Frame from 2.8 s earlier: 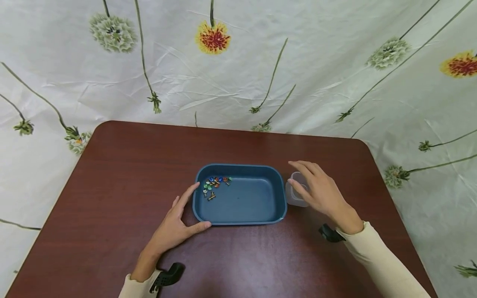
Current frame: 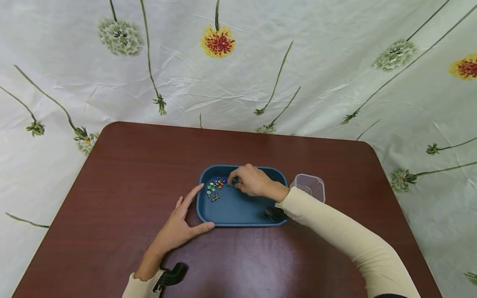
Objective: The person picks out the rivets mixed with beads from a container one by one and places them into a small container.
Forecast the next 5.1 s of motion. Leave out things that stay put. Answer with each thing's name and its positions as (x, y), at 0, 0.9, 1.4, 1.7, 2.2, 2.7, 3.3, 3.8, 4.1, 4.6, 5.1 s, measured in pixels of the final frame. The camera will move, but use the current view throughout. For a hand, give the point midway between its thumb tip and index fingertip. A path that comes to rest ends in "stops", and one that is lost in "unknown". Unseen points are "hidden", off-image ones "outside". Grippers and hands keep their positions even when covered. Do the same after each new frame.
small brass rivet: (231, 185) (232, 185) (232, 186) (232, 186) (232, 184) (238, 180) (246, 180) (258, 176) (269, 176) (281, 179) (290, 181)
right hand: (222, 185) (222, 185) (222, 185) (221, 184) (221, 183) (227, 180) (236, 179) (248, 175) (259, 176) (271, 178) (280, 181)

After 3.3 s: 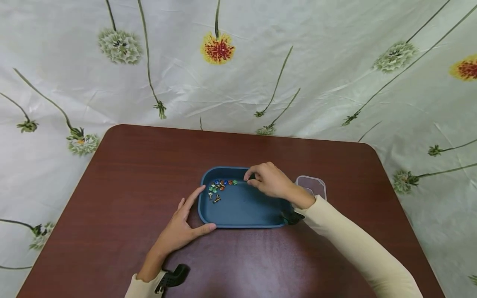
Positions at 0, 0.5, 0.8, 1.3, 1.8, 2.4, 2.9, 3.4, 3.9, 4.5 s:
small brass rivet: (247, 181) (259, 177) (270, 177) (282, 180) (291, 183) (296, 184) (299, 186) (300, 186) (299, 187) hidden
right hand: (236, 180) (249, 176) (260, 177) (272, 179) (281, 182) (286, 185) stops

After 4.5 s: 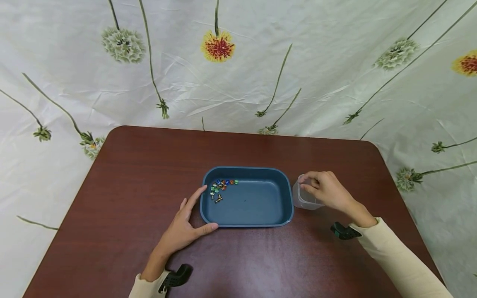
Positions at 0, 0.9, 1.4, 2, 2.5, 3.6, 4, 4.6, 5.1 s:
right hand: (290, 185) (278, 186) (269, 186) (257, 186) (246, 187) (223, 185) (217, 188) (211, 194) (207, 195)

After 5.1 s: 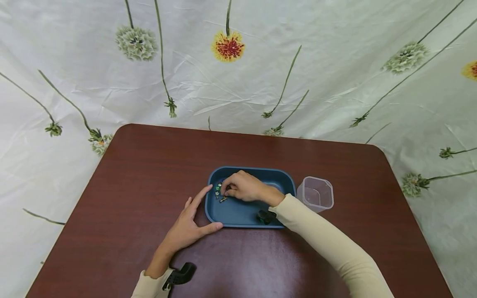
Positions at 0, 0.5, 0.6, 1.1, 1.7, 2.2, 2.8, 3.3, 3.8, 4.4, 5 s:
small brass rivet: (224, 195) (226, 196) (226, 196) (227, 196) (229, 194) (234, 190) (243, 184) (255, 178) (276, 177) (298, 182) (308, 186)
right hand: (213, 194) (213, 196) (214, 196) (214, 195) (217, 193) (223, 189) (232, 183) (245, 178) (265, 178) (288, 183) (298, 187)

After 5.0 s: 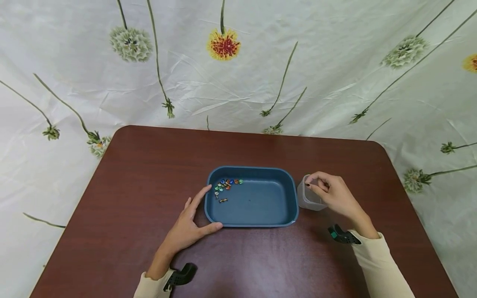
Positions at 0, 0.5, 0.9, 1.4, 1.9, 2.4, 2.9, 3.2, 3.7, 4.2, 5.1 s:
right hand: (298, 185) (303, 188) (305, 189) (305, 189) (305, 189) (301, 188) (293, 186) (287, 186) (278, 185) (267, 186) (236, 186)

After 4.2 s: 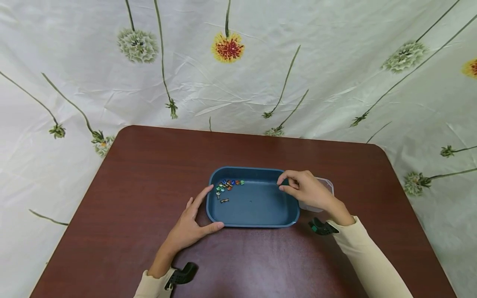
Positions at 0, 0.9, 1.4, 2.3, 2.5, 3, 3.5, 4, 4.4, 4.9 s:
small brass rivet: (227, 200) (227, 200) (227, 200) (226, 200) (227, 200) (228, 199) (228, 199) (230, 194) (235, 188) (245, 184)
right hand: (269, 187) (238, 187) (223, 189) (215, 200) (216, 199) (217, 198) (217, 197) (219, 193) (224, 187) (234, 183)

